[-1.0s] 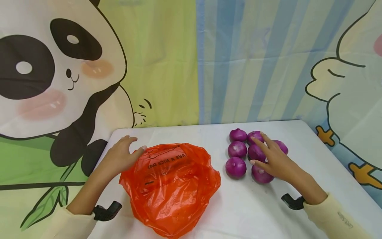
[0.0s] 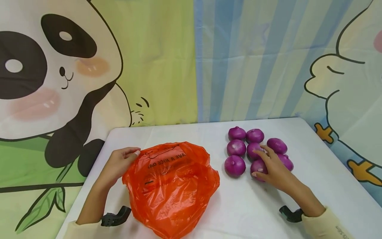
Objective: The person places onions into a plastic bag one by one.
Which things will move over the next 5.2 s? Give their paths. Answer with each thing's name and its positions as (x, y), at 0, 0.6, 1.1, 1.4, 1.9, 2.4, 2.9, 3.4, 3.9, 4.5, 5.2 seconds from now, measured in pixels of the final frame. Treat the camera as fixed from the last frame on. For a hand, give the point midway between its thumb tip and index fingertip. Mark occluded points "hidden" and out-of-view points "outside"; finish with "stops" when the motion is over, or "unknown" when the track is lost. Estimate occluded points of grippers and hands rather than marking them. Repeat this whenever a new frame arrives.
red plastic bag: (172, 188) (176, 189) (179, 188) (180, 188) (180, 189) (182, 189) (184, 192) (184, 193) (182, 192) (180, 188) (179, 187)
purple onion: (260, 170) (258, 174) (256, 172) (256, 166) (244, 152) (214, 146) (176, 153) (167, 159) (168, 168) (171, 163) (171, 164)
left hand: (137, 151) (140, 153) (143, 152) (143, 152) (144, 152) (146, 153) (149, 154) (151, 154) (151, 153) (151, 153) (149, 152)
right hand: (253, 164) (251, 176) (249, 174) (249, 168) (238, 155) (207, 151) (167, 157) (158, 162) (160, 171) (161, 163) (160, 164)

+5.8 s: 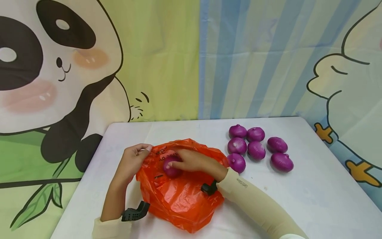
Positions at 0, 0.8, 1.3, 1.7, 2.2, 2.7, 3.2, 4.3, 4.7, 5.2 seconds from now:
purple onion: (236, 163) (236, 163) (236, 163) (236, 163) (236, 163) (236, 161) (236, 166) (238, 166) (238, 161) (240, 156)
right hand: (162, 159) (186, 153) (211, 147) (224, 147) (231, 157) (231, 165) (229, 170) (231, 168) (232, 164) (237, 157)

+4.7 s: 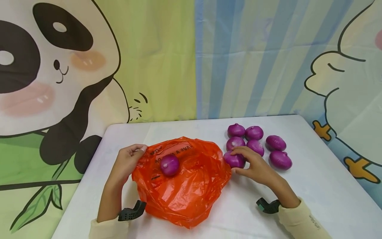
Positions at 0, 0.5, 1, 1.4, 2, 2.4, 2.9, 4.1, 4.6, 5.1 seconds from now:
purple onion: (235, 159) (237, 154) (230, 148) (215, 146) (189, 142) (180, 148) (178, 159) (184, 160) (185, 161) (186, 166)
right hand: (230, 163) (235, 156) (228, 150) (214, 148) (188, 145) (177, 151) (174, 160) (180, 160) stops

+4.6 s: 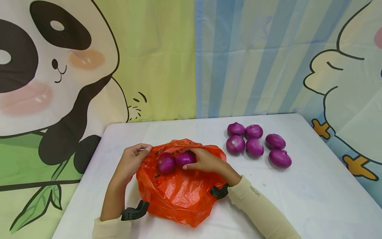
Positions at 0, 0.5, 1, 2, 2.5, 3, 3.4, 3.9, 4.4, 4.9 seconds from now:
right hand: (180, 161) (179, 162) (181, 164) (198, 160) (212, 148) (225, 139) (232, 138) (232, 138) (226, 142) (221, 151)

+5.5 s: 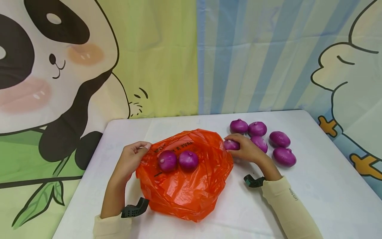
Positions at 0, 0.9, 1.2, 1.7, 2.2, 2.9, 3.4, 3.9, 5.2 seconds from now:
purple onion: (232, 146) (235, 135) (234, 133) (225, 134) (216, 137) (199, 142) (196, 149) (194, 149) (200, 152)
right hand: (225, 147) (228, 134) (227, 131) (218, 133) (209, 136) (192, 143) (189, 151) (185, 149) (188, 143)

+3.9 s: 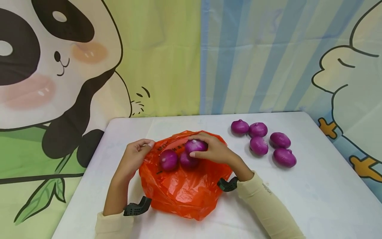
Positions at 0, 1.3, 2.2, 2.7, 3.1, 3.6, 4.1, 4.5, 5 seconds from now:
red plastic bag: (185, 175) (183, 169) stops
right hand: (187, 148) (191, 142) (207, 140) (222, 132) (233, 131) (248, 134) (253, 134) (246, 143) (246, 144)

